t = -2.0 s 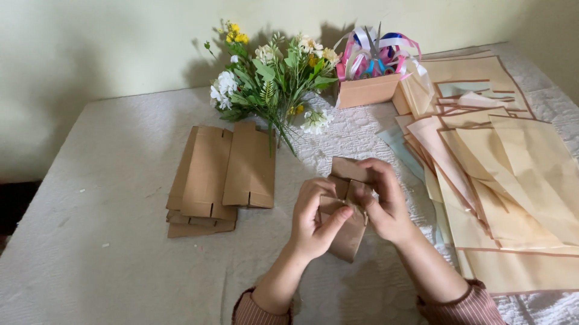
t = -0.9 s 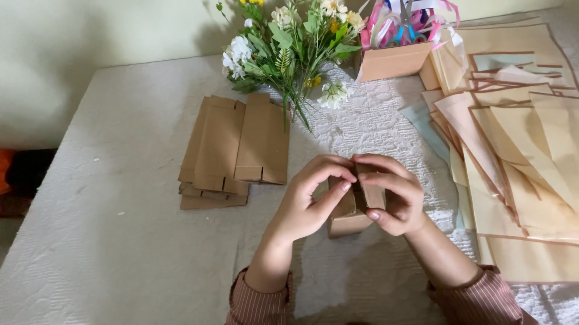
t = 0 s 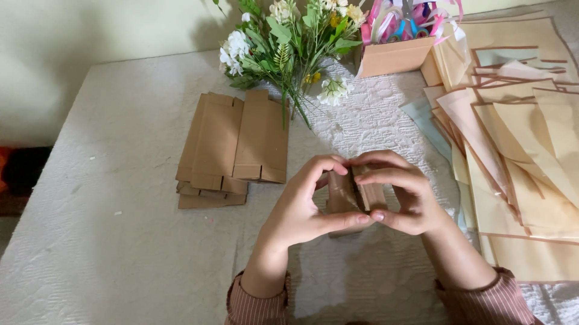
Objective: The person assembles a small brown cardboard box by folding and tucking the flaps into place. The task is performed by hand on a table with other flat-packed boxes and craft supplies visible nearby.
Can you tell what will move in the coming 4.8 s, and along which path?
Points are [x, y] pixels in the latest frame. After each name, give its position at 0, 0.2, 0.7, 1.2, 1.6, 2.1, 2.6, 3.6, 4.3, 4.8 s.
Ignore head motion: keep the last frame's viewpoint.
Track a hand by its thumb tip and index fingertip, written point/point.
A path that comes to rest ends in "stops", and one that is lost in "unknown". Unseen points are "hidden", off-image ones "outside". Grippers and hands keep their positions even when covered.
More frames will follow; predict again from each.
left hand: [370, 220]/[348, 172] [368, 218]/[345, 178] [370, 222]/[347, 186] [360, 222]/[357, 185] [358, 218]/[352, 180] [363, 227]/[349, 186] [365, 219]/[351, 180] [368, 218]/[348, 180] [365, 221]/[349, 180] [360, 213]/[350, 168]
right hand: [371, 216]/[356, 182] [379, 211]/[358, 185] [368, 212]/[363, 173] [369, 204]/[358, 173] [369, 199]/[354, 173] [371, 208]/[357, 178] [369, 199]/[358, 173] [369, 191]/[358, 181] [359, 206]/[356, 187] [353, 215]/[355, 189]

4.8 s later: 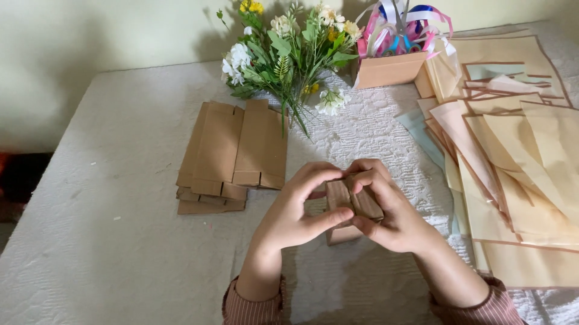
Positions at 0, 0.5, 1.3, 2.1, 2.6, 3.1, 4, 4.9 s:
small brown cardboard box: [350, 208] [346, 211] [349, 209] [348, 206] [350, 205] [353, 218] [356, 220] [371, 247]
left hand: [356, 216]/[347, 173] [347, 195]/[335, 189] [340, 171]/[328, 197] [337, 165]/[331, 186] [351, 215]/[341, 192] [352, 263]/[346, 216] [361, 249]/[345, 214] [377, 296]/[373, 205]
right hand: [350, 219]/[351, 194] [344, 231]/[345, 199] [346, 223]/[349, 195] [348, 219]/[352, 191] [368, 214]/[360, 180] [374, 244]/[356, 197] [370, 247]/[360, 194] [385, 282]/[368, 222]

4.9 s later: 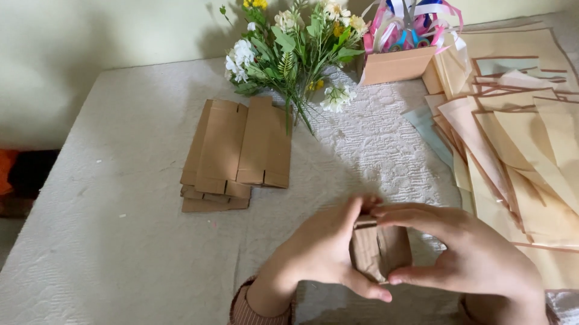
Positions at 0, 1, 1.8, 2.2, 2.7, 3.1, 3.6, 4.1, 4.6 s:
small brown cardboard box: [379, 249] [377, 228] [378, 224] [374, 226] [382, 212] [405, 224] [373, 208] [364, 210] [362, 203]
left hand: [385, 300]/[381, 207] [385, 265]/[377, 199] [390, 258]/[372, 195] [377, 253]/[367, 201] [393, 249]/[379, 182] [420, 257]/[393, 189] [393, 235]/[367, 178] [371, 240]/[361, 187] [369, 231]/[360, 177]
right hand: [393, 285]/[375, 224] [389, 260]/[376, 196] [385, 251]/[377, 191] [376, 273]/[370, 193] [395, 232]/[383, 180] [421, 229]/[414, 193] [383, 201]/[379, 188] [372, 208]/[367, 197] [365, 219]/[362, 194]

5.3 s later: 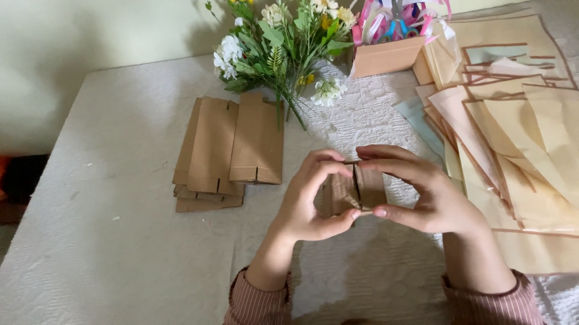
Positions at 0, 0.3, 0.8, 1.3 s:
right hand: [372, 214]/[359, 166] [369, 208]/[354, 168] [372, 214]/[356, 169] [370, 198]/[352, 165]

